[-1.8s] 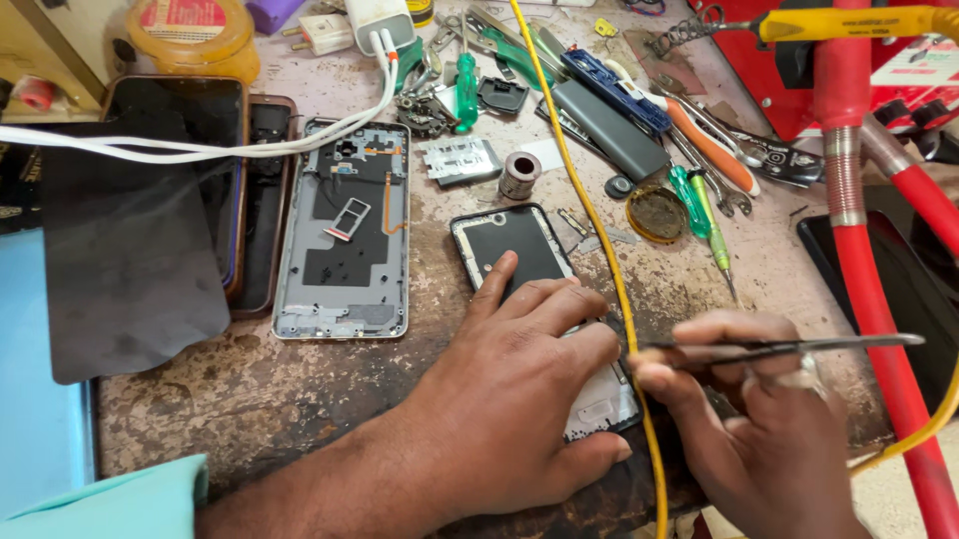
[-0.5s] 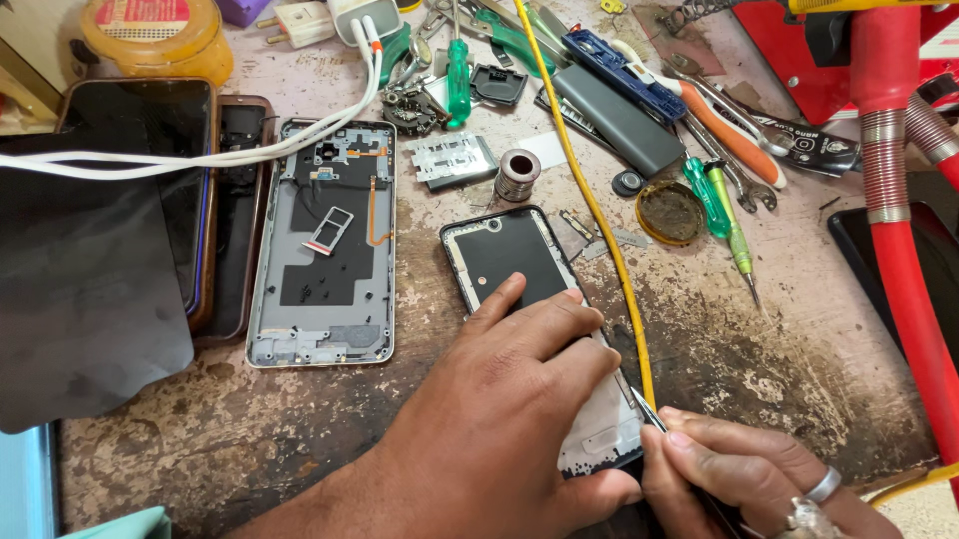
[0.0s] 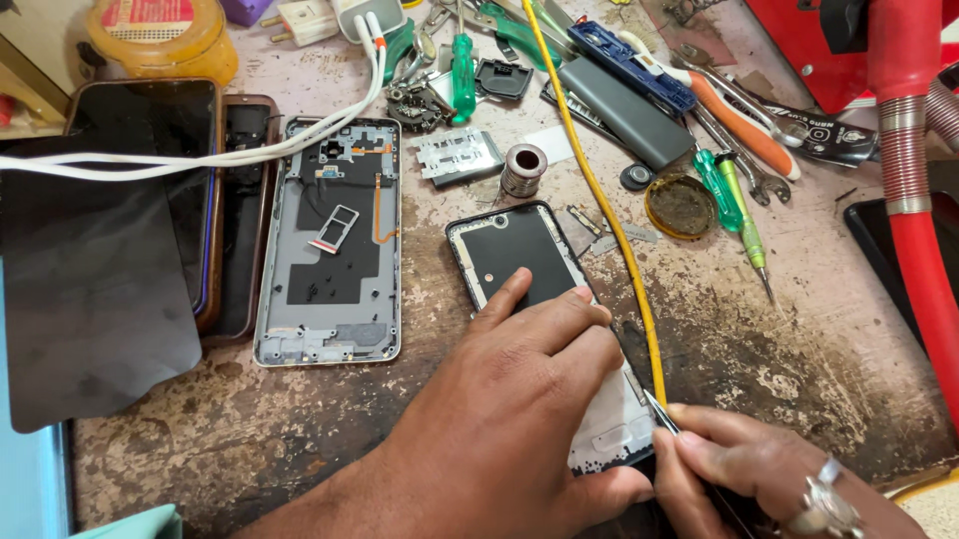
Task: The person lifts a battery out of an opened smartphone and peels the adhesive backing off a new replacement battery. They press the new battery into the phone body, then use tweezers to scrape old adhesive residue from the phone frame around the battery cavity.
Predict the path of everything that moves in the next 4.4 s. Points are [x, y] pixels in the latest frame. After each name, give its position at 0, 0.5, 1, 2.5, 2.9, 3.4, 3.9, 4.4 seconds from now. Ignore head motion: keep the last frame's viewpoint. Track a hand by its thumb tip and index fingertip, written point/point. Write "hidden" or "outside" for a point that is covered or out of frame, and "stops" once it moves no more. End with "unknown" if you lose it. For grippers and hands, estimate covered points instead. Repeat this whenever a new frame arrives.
metal tweezers: [710, 482] [727, 459] [744, 461] [812, 400] [815, 398] [813, 410] [790, 447] [788, 450]
left hand: [620, 495]/[608, 371] [626, 491]/[608, 382] [630, 494]/[623, 369] [623, 488]/[620, 329] [620, 488]/[618, 341] [622, 486]/[617, 349] [623, 491]/[614, 359] [629, 489]/[628, 377]
right hand: [653, 432]/[648, 393] [674, 419]/[695, 413] [676, 438]/[686, 396] [702, 399]/[711, 370] [695, 393]/[696, 369] [692, 403]/[699, 385] [685, 410]/[699, 388] [685, 421]/[694, 396]

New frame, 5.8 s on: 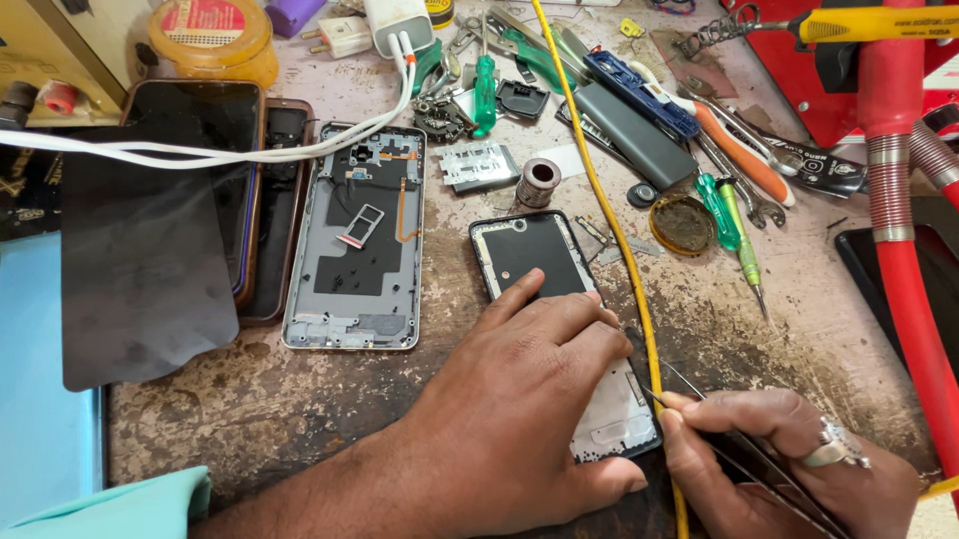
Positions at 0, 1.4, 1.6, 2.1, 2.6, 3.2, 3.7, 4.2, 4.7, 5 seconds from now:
metal tweezers: [764, 472] [804, 311] [798, 317] [783, 299] [802, 308] [795, 323] [820, 338] [827, 379] [822, 440] [821, 459]
left hand: [627, 489]/[623, 359] [636, 476]/[628, 356] stops
right hand: [673, 432]/[694, 410] [690, 385]/[701, 340] [696, 389]/[724, 321] [683, 364]/[715, 316] [691, 372]/[722, 323] [683, 377]/[704, 345] [686, 384]/[693, 357] [696, 392]/[716, 359] [701, 405]/[767, 385] [698, 401]/[739, 395]

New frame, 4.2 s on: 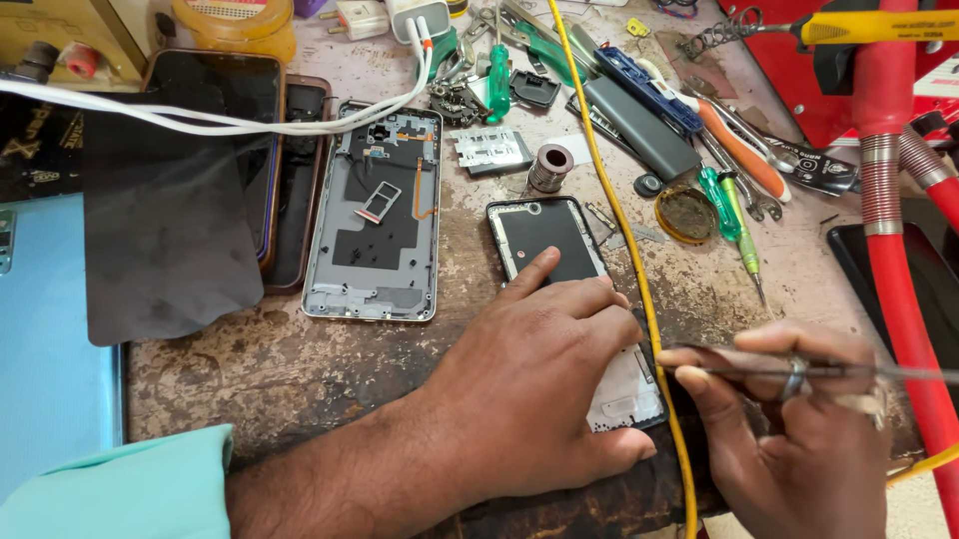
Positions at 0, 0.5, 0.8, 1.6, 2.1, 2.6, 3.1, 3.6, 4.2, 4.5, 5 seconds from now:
metal tweezers: [817, 368] [810, 426] [811, 443] [762, 452] [782, 455] [776, 455] [763, 452] [760, 444] [764, 455] [763, 450] [767, 445]
left hand: [634, 458]/[631, 341] [633, 453]/[627, 349] [633, 454]/[627, 351] [633, 458]/[631, 347] [634, 456]/[627, 361] [632, 459]/[627, 361] [632, 457]/[620, 369] [634, 456]/[625, 365] [633, 451]/[630, 352] [628, 452]/[625, 353] [631, 449]/[629, 344]
right hand: [691, 381]/[711, 349] [695, 393]/[760, 374] [694, 389]/[733, 382] [675, 399]/[713, 409] [688, 395]/[729, 405] [685, 402]/[722, 408] [676, 408]/[712, 417] [678, 393]/[705, 398] [668, 407]/[702, 405] [669, 404]/[700, 403] [669, 395]/[706, 393]

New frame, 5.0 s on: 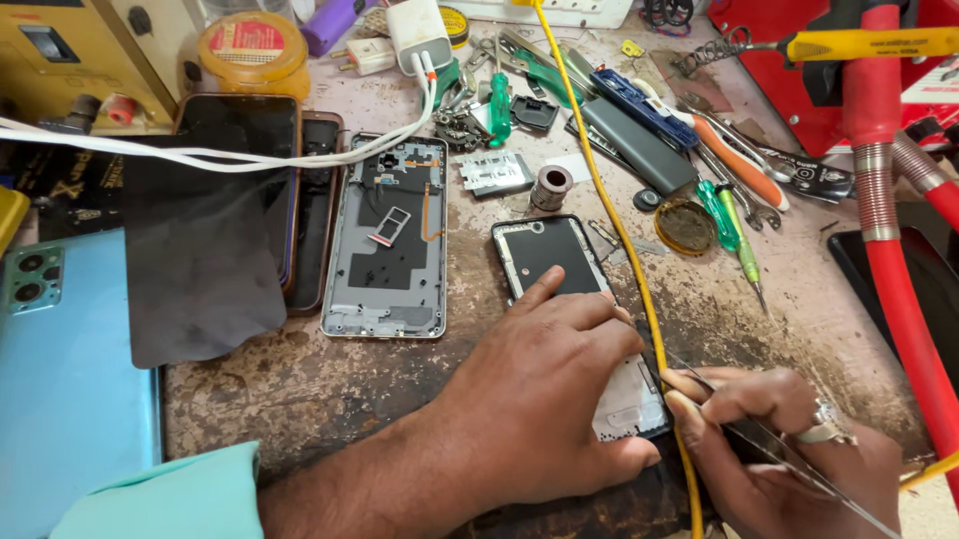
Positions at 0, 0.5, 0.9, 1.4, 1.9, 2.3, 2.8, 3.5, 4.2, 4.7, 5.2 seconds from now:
metal tweezers: [779, 452] [767, 441] [775, 409] [766, 418] [783, 454] [805, 434] [804, 434] [831, 375] [796, 414] stops
left hand: [642, 458]/[636, 354] [642, 454]/[621, 293] [643, 451]/[613, 283] [643, 455]/[619, 304] [640, 462]/[624, 300] [639, 459]/[626, 309] [636, 456]/[623, 303] [622, 462]/[612, 290] [635, 462]/[604, 281] stops
right hand: [679, 404]/[716, 402] [678, 400]/[714, 397] [667, 381]/[693, 375] [659, 369]/[688, 359] [694, 426]/[725, 427] [688, 403]/[713, 394] [684, 404]/[709, 396] [684, 341]/[716, 329] [671, 384]/[708, 373] [667, 378]/[702, 370] [680, 388]/[713, 377]

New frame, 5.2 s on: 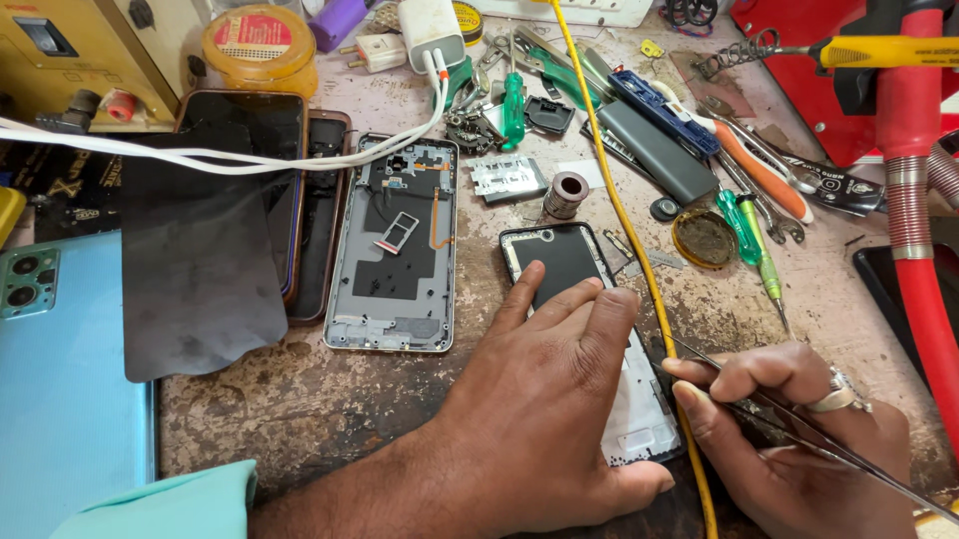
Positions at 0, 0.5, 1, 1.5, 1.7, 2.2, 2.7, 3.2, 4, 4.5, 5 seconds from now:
metal tweezers: [809, 436] [780, 433] [797, 451] [812, 437] [815, 436] [798, 319] [785, 270] [786, 275] [791, 270] [808, 337] [802, 383]
left hand: [650, 479]/[622, 293] [651, 475]/[626, 296] [653, 476]/[629, 302] [648, 480]/[630, 301] [649, 482]/[629, 301] [653, 474]/[625, 299] [654, 479]/[626, 283] [650, 485]/[623, 285] [645, 482]/[613, 285] [637, 432]/[553, 215] [632, 423]/[542, 231]
right hand: [692, 402]/[726, 393] [671, 380]/[698, 373] [694, 413]/[729, 408] [693, 403]/[728, 396] [697, 403]/[731, 395] [671, 345]/[686, 318] [690, 351]/[775, 246] [684, 349]/[676, 328] [683, 332]/[747, 266] [680, 347]/[737, 315] [667, 374]/[696, 356]

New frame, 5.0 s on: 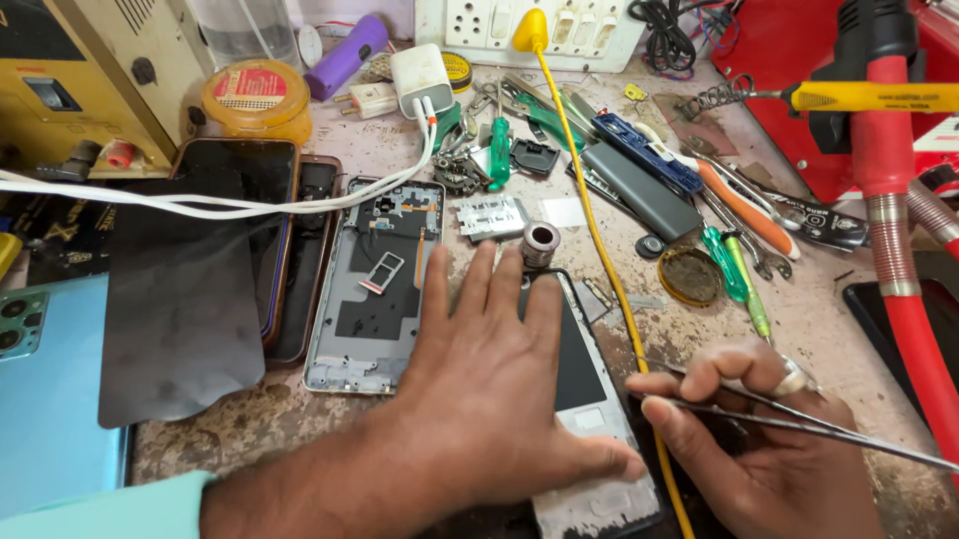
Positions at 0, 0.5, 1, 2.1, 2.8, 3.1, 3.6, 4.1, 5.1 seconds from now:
metal tweezers: [802, 422] [804, 428] [804, 444] [806, 398] [841, 383] [819, 438] [832, 416] [836, 426] [810, 426]
left hand: [628, 465]/[533, 267] [628, 464]/[533, 277] [633, 465]/[551, 276] [650, 442]/[571, 250] [655, 444]/[569, 257] [657, 444]/[584, 264] [657, 455]/[588, 266] [662, 456]/[592, 267] [660, 450]/[597, 257]
right hand: [664, 412]/[692, 393] [670, 428]/[705, 404] [663, 417]/[706, 414] [669, 388]/[690, 379] [691, 388]/[726, 366] [676, 391]/[719, 393] [689, 395]/[723, 389] [685, 396]/[729, 395] [670, 383]/[707, 379]

